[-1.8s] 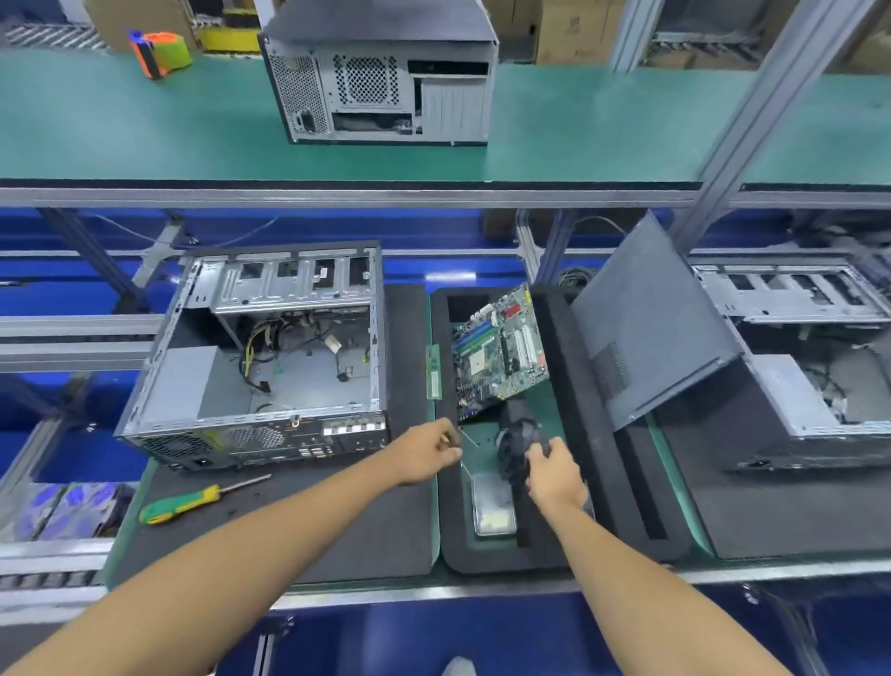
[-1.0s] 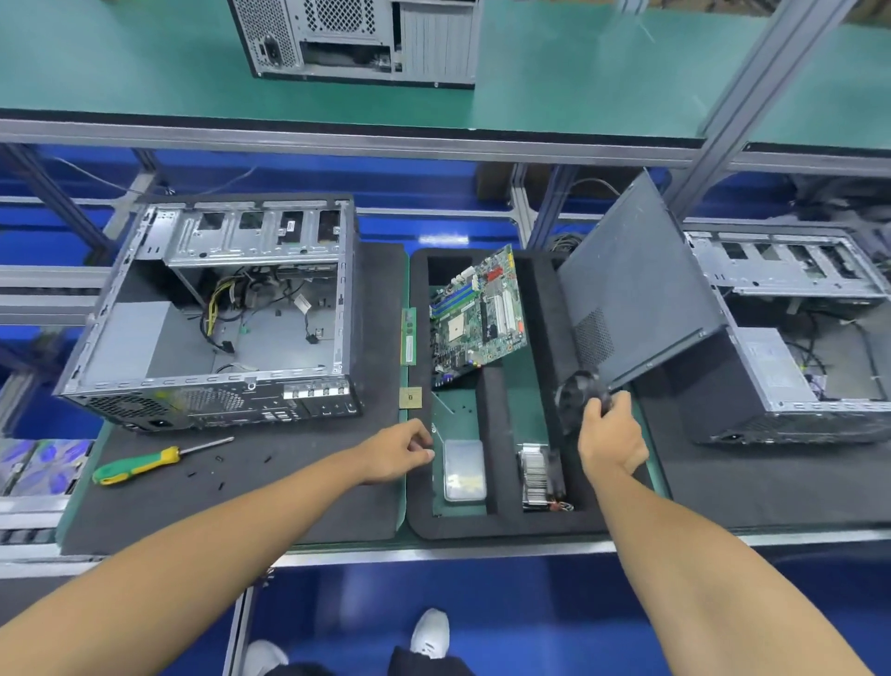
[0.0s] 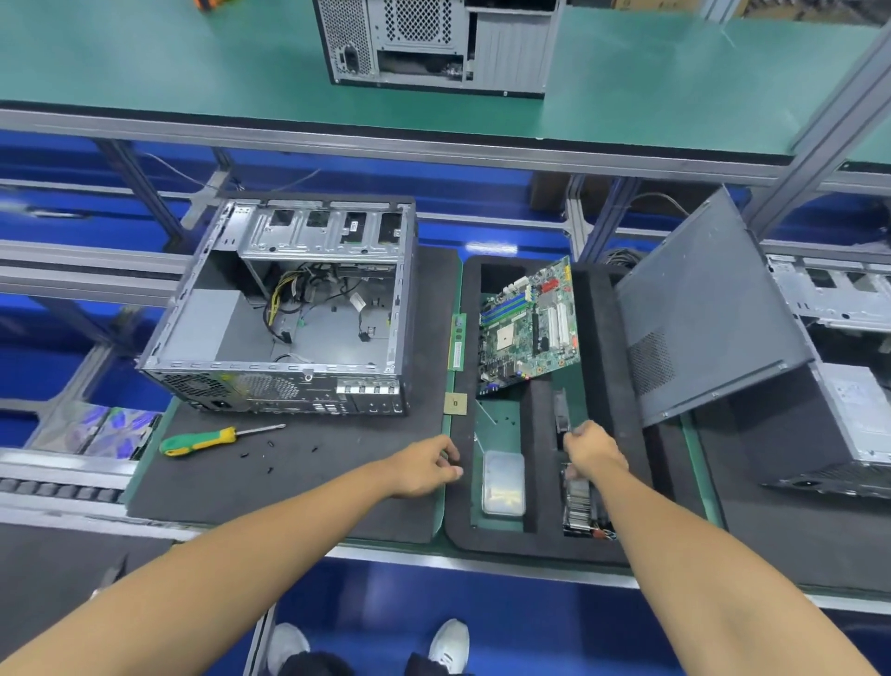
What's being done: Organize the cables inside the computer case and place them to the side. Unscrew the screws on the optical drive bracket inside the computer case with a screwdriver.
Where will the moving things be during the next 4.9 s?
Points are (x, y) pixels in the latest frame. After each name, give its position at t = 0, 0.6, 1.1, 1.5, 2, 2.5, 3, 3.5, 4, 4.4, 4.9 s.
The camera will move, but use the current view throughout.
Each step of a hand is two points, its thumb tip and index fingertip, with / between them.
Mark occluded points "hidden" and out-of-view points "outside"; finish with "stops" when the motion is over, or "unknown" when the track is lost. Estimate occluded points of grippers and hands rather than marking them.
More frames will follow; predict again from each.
green and yellow screwdriver: (220, 438) (220, 438) (228, 433) (213, 400) (280, 209) (355, 158) (350, 168) (342, 171) (343, 185) stops
left hand: (460, 471)/(456, 462) (327, 427)/(332, 419) (208, 443)/(227, 419) (196, 406)/(211, 385) (278, 178)/(270, 167) (344, 153)/(340, 118) (348, 222)/(346, 217) (344, 223)/(337, 215) (344, 217)/(340, 220) stops
right hand: (572, 435)/(575, 440) (509, 397)/(511, 396) (335, 360)/(350, 360) (348, 352)/(356, 364) (304, 244)/(315, 222) (349, 171)/(343, 154) (343, 171)/(343, 166) (331, 171)/(336, 170) (315, 140)/(338, 142) (318, 159)/(323, 147) (309, 146)/(324, 150)

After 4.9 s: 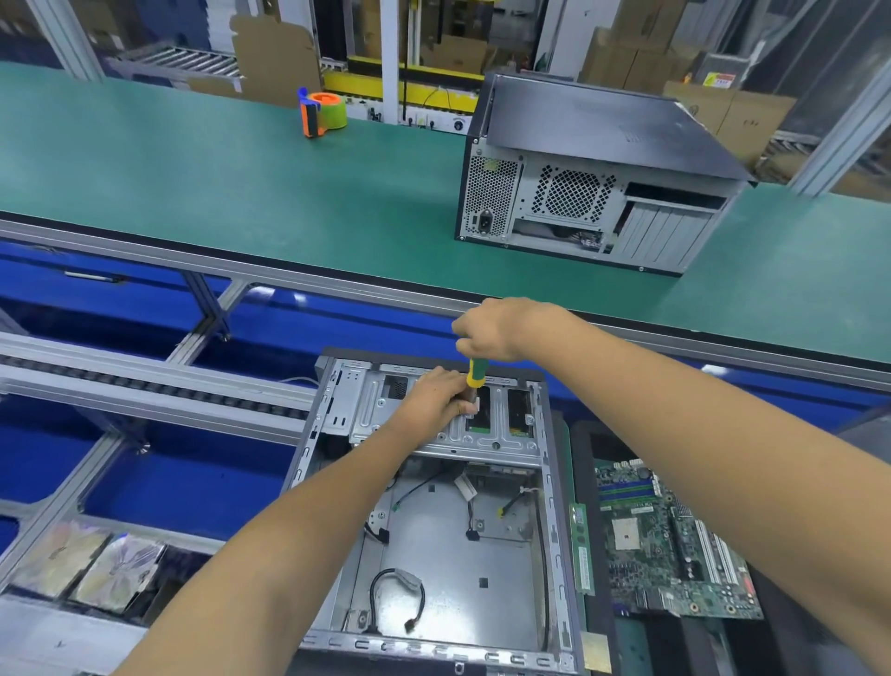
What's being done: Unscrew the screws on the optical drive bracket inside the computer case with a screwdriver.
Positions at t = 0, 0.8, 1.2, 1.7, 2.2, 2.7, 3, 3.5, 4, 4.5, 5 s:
right hand: (465, 338)/(481, 343) (480, 351)/(471, 366) (480, 338)/(488, 341) (457, 343)/(475, 350) (461, 342)/(479, 343) (464, 342)/(478, 345) (465, 361)/(464, 352) (466, 355)/(478, 348) (472, 364)/(455, 350) (476, 360)/(459, 357) (476, 358)/(460, 361)

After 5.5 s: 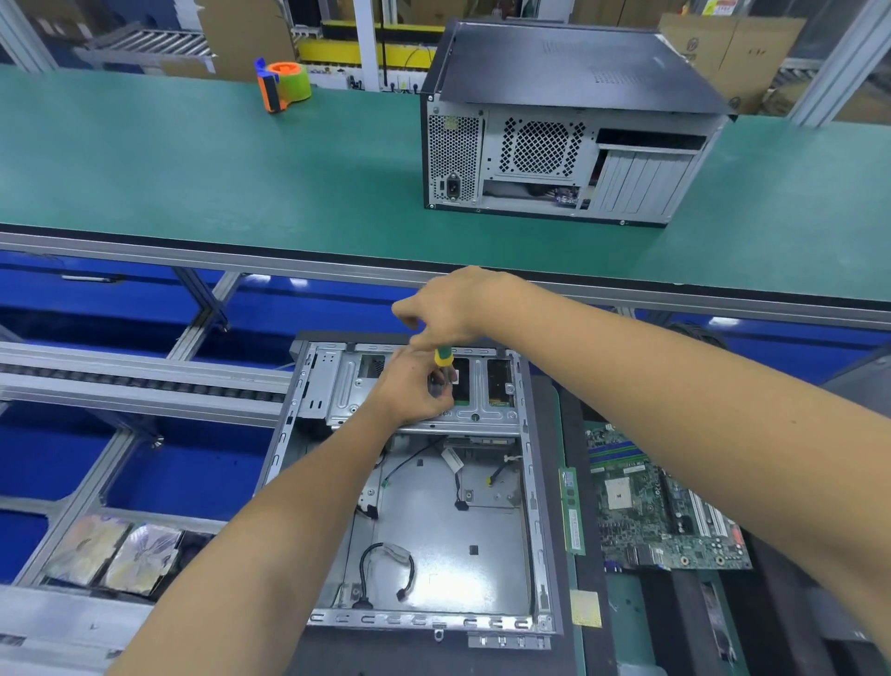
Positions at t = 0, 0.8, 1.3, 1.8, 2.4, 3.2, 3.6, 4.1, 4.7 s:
green and yellow screwdriver: (443, 355) (454, 350) (442, 352) (446, 354) (443, 353) (441, 356) (445, 355) (451, 349) (495, 353)
left hand: (445, 393)/(448, 383) (445, 392)/(449, 383) (445, 391)/(447, 382) (446, 390)/(448, 383) (447, 391)/(448, 383) (446, 390)/(445, 383) (446, 391)/(448, 384) (446, 390)/(446, 383) (449, 383)/(450, 348)
right hand: (421, 334)/(425, 325) (431, 318)/(442, 311) (433, 332)/(427, 325) (417, 317)/(430, 310) (415, 326)/(426, 316) (431, 340)/(415, 330) (430, 336)/(409, 317) (439, 334)/(428, 325) (510, 330)/(492, 328)

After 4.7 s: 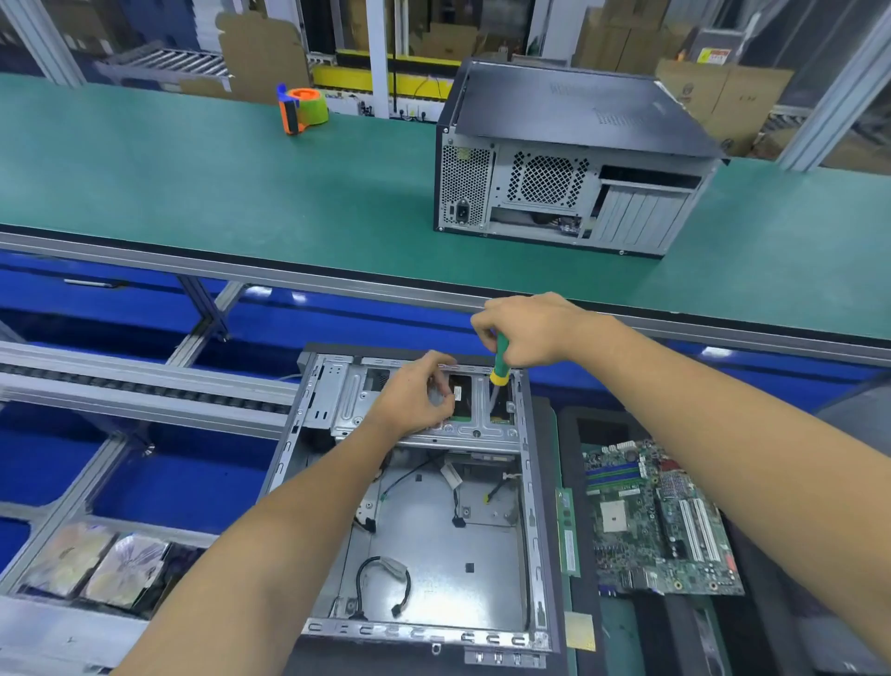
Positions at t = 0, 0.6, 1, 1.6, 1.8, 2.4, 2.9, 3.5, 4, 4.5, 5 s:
green and yellow screwdriver: (500, 371) (527, 366) (519, 366) (519, 363) (521, 363) (516, 372) (521, 370) stops
left hand: (452, 399)/(455, 364) (445, 365)/(451, 360) (512, 402)/(512, 396) (514, 396)/(505, 395) (512, 393)/(505, 396) (514, 404)/(505, 400) stops
right hand: (515, 349)/(497, 346) (540, 349)/(528, 341) (530, 350)/(519, 343) (525, 342)/(522, 336) (520, 340)/(528, 335) (517, 363)/(509, 361) (539, 357)/(519, 365) (533, 337)/(532, 336) (529, 352)/(500, 344) (504, 342)/(504, 333) (527, 354)/(504, 339)

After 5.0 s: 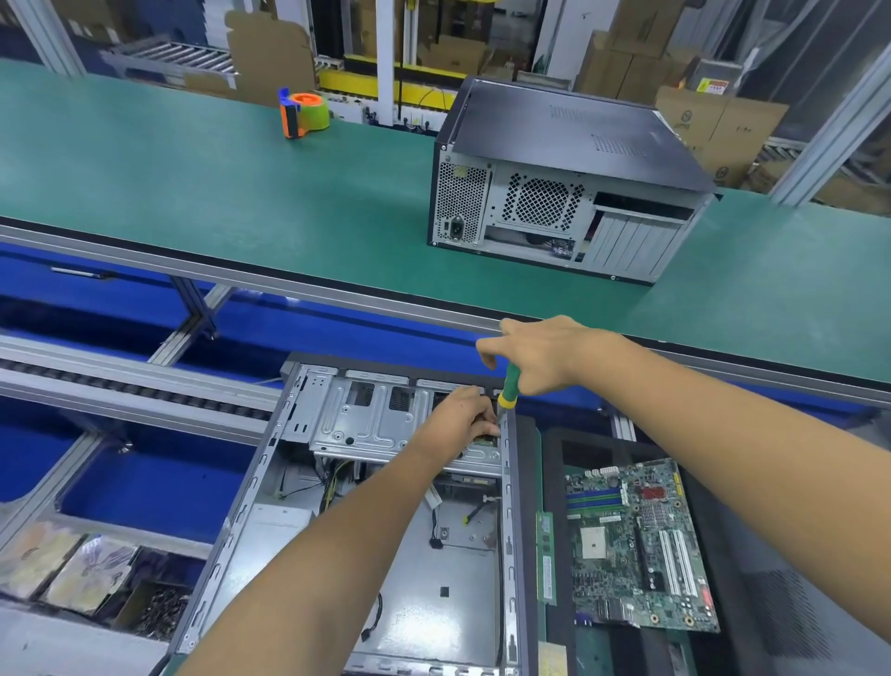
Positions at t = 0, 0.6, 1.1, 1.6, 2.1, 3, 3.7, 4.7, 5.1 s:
green and yellow screwdriver: (508, 394) (503, 394) (513, 395) (513, 385) (527, 391) (449, 411) (438, 407) (434, 414) (438, 416)
left hand: (499, 429)/(486, 424) (498, 427)/(485, 422) (500, 428)/(487, 422) (499, 429)/(487, 427) (494, 408)/(485, 411) (432, 415)/(430, 427) (434, 435)/(431, 436) (429, 440)/(427, 443) (434, 448)/(425, 445)
right hand: (512, 379)/(489, 362) (511, 379)/(495, 369) (509, 375)/(517, 367) (516, 368)/(509, 364) (524, 373)/(519, 368) (455, 383)/(453, 382) (431, 379)/(440, 377) (425, 391)/(428, 394) (453, 401)/(434, 405)

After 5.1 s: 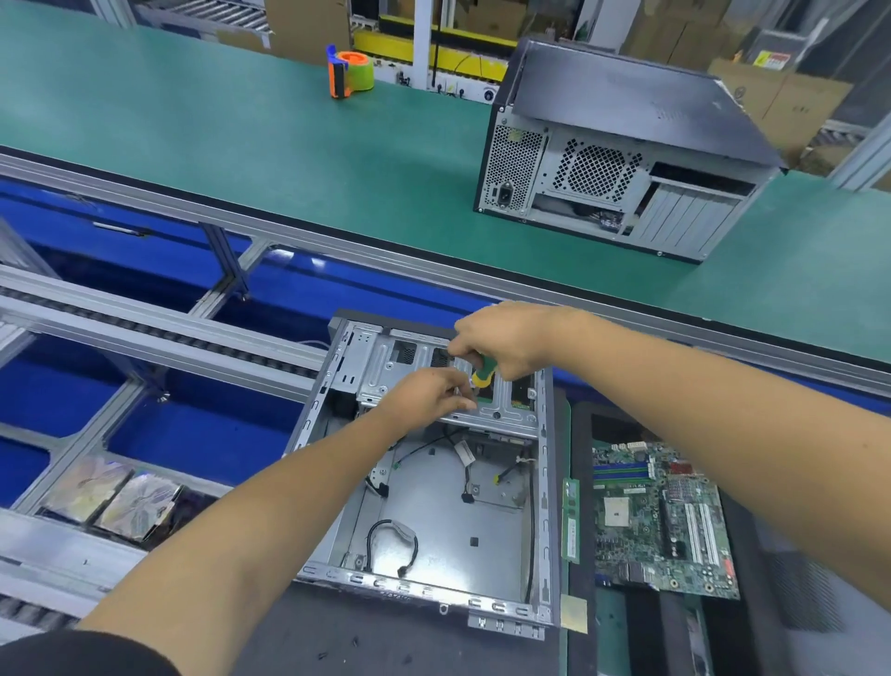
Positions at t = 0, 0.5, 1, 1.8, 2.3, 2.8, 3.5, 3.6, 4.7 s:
left hand: (475, 406)/(465, 404) (474, 407)/(465, 400) (462, 379)/(452, 393) (475, 410)/(464, 403) stops
right hand: (502, 360)/(484, 363) (485, 345)/(510, 356) (469, 373)/(466, 369) (467, 332)/(473, 332) (486, 357)/(464, 348) (469, 348)/(477, 336) (472, 338)/(472, 333) (482, 356)/(456, 336) (484, 338)/(484, 337)

